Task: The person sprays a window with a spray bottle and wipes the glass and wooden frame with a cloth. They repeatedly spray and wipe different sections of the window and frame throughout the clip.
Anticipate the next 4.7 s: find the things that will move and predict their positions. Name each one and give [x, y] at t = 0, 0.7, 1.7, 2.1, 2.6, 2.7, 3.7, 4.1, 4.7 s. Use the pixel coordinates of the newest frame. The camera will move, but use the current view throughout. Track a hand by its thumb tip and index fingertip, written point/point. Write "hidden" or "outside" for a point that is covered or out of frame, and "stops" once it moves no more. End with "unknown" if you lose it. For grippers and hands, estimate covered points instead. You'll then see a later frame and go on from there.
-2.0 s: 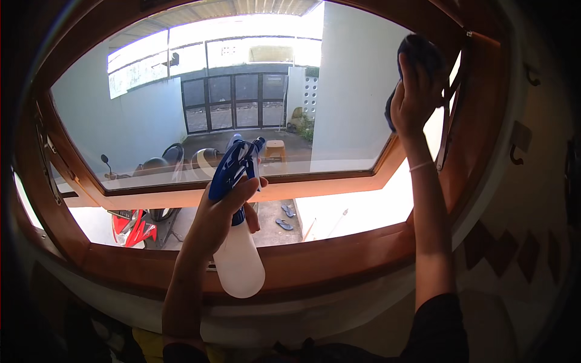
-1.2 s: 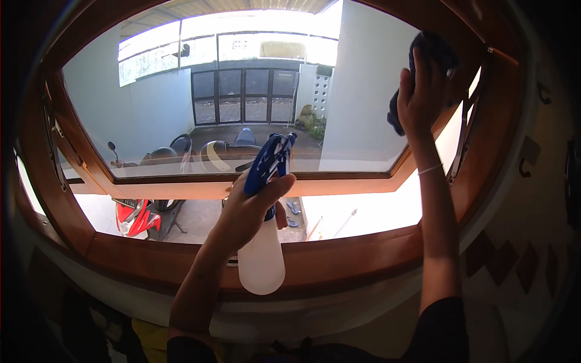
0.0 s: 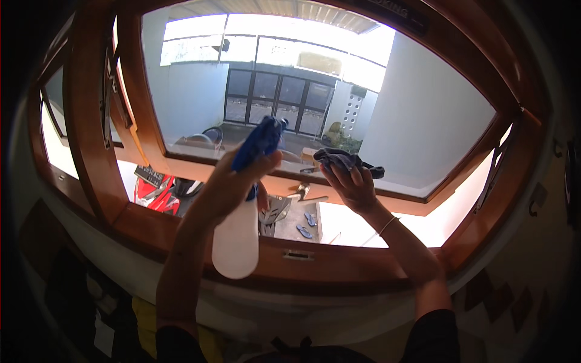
white spray bottle with blue trigger head: [239, 209] [173, 200] [135, 204] [151, 211] [305, 242] [317, 244] [369, 236] [278, 232] [151, 241]
dark blue cloth: [345, 162] [282, 117] [175, 106] [244, 148] [389, 187] [405, 190] [434, 172] [462, 117] [164, 47]
left hand: [278, 158]/[274, 147] [194, 144]/[198, 153] [140, 151]/[148, 154] [158, 149]/[161, 143] [349, 189]/[329, 178] [363, 193]/[341, 181] [410, 202]/[395, 198] [321, 181]/[305, 169] [164, 193]/[163, 182]
right hand: [333, 178]/[323, 167] [273, 133]/[260, 114] [167, 130]/[155, 116] [223, 169]/[213, 163] [384, 199]/[371, 195] [398, 202]/[386, 197] [424, 180]/[424, 168] [457, 107]/[462, 96] [149, 60]/[145, 49]

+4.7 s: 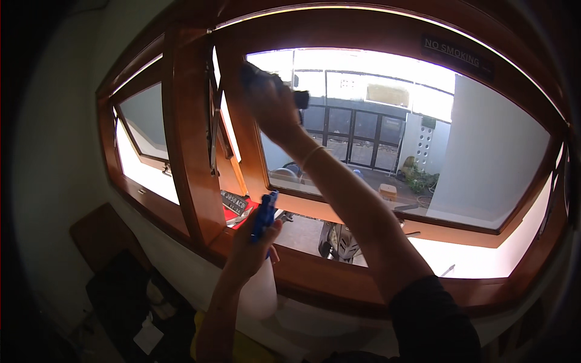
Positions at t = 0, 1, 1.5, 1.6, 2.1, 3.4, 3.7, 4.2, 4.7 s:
white spray bottle with blue trigger head: [260, 263] [475, 234] [486, 219] [482, 222] [385, 209] [238, 225] stops
dark blue cloth: [270, 86] [538, 176] [528, 152] [527, 160] [465, 134] [288, 148] [288, 149] [289, 153] [326, 65]
left hand: [282, 222]/[276, 211] [508, 192]/[493, 197] [516, 179]/[505, 181] [516, 182]/[504, 186] [431, 155]/[413, 163] [254, 175]/[252, 165] [255, 174]/[249, 161] [252, 176]/[244, 162] [248, 175]/[247, 167]
right hand: [255, 97]/[250, 86] [529, 183]/[534, 165] [512, 157]/[520, 142] [512, 162]/[520, 148] [449, 140]/[454, 127] [282, 167]/[268, 155] [281, 168]/[266, 160] [280, 168]/[267, 158] [311, 86]/[297, 71]

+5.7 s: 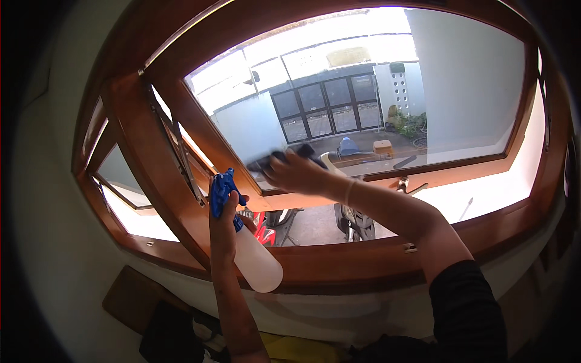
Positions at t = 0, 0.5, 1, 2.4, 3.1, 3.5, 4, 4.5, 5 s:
white spray bottle with blue trigger head: [244, 240] [278, 234] [333, 229] [405, 212] [400, 210] [406, 208] [416, 204] stops
dark blue cloth: [284, 161] [327, 29] [365, 164] [433, 51] [469, 45] [450, 127] [497, 49] [471, 154] [516, 62]
left hand: [233, 190]/[225, 182] [267, 178]/[261, 168] [333, 170]/[302, 157] [412, 159]/[403, 166] [410, 157]/[374, 142] [417, 157]/[381, 139] [426, 151]/[394, 128] [423, 151]/[395, 133] [422, 151]/[394, 135]
right hand: [278, 177]/[273, 173] [313, 55]/[300, 44] [364, 184]/[360, 183] [420, 64]/[413, 44] [461, 59]/[457, 48] [439, 144]/[434, 134] [486, 54]/[478, 39] [470, 164]/[460, 160] [508, 68]/[504, 54]

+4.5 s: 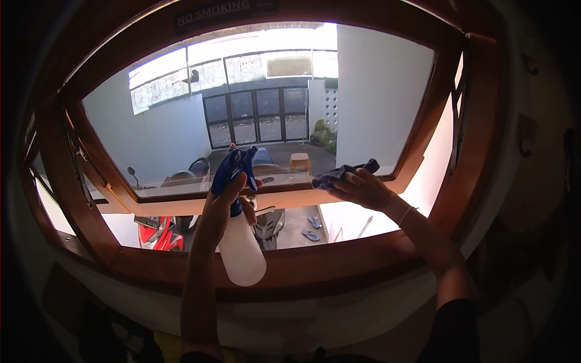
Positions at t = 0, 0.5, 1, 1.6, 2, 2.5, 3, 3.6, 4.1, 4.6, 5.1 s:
white spray bottle with blue trigger head: [236, 227] [234, 229] [236, 228] [131, 240] [129, 243] [183, 241] [268, 232] [277, 226] [242, 225] [182, 233] [138, 240]
dark blue cloth: [345, 176] [418, 75] [391, 75] [148, 79] [106, 133] [309, 110] [390, 100] [371, 57] [294, 168] [235, 122] [191, 77]
left hand: [243, 175]/[233, 155] [239, 176]/[231, 157] [241, 176]/[230, 153] [122, 196]/[113, 180] [120, 200]/[111, 186] [176, 188]/[163, 170] [277, 176]/[248, 157] [291, 170]/[258, 151] [248, 169]/[221, 152] [187, 179]/[169, 160] [128, 189]/[119, 177]
right hand: [345, 187]/[329, 183] [404, 82]/[400, 65] [377, 74]/[379, 59] [139, 98]/[130, 88] [109, 149]/[99, 140] [297, 128]/[282, 121] [376, 113]/[370, 98] [361, 77]/[348, 62] [296, 186]/[280, 183] [233, 136]/[219, 123] [193, 98]/[169, 90]

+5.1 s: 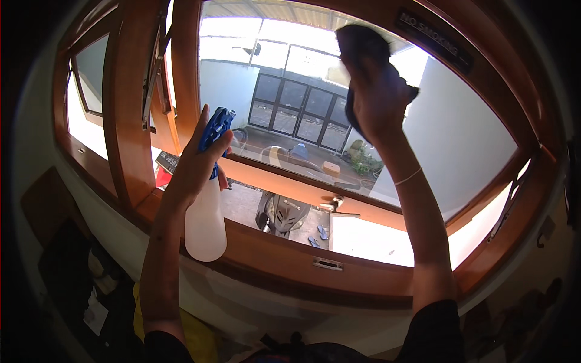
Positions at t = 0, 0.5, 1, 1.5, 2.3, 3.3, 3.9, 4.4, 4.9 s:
white spray bottle with blue trigger head: [207, 193] [202, 187] [178, 179] [176, 182] [326, 245] [403, 246] [404, 246] [405, 247] [400, 245]
dark blue cloth: [369, 64] [266, 147] [245, 29] [225, 77] [495, 157] [450, 192] [421, 199] [502, 154] [442, 204]
left hand: [234, 130]/[209, 109] [221, 126]/[197, 107] [195, 121]/[167, 107] [189, 122]/[161, 106] [365, 187]/[321, 145] [442, 207]/[410, 175] [442, 207]/[409, 175] [442, 208]/[410, 176] [441, 206]/[408, 172]
right hand: [355, 81]/[342, 59] [255, 165]/[246, 154] [234, 47]/[224, 33] [213, 100]/[213, 95] [489, 158]/[490, 143] [440, 199]/[440, 188] [411, 209]/[404, 203] [494, 151]/[503, 139] [438, 212]/[431, 204]

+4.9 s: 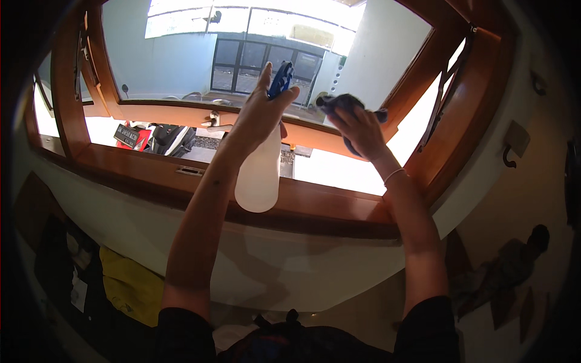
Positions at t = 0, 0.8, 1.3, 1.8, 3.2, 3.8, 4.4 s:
white spray bottle with blue trigger head: [263, 148] [264, 152] [165, 121] [145, 128] [91, 130] stops
dark blue cloth: [349, 112] [316, 111] outside [248, 19] [145, 89] [122, 47] [111, 2]
left hand: [298, 92]/[265, 70] [294, 95]/[266, 70] [190, 57]/[175, 43] [167, 75]/[163, 59] [97, 82]/[92, 76] [93, 84]/[89, 81] [94, 87]/[87, 81]
right hand: [348, 123]/[331, 112] [304, 122]/[289, 111] [300, 6]/outside [235, 41]/[224, 23] [145, 107]/[134, 98] [116, 64]/[110, 53] [109, 24]/[97, 16]

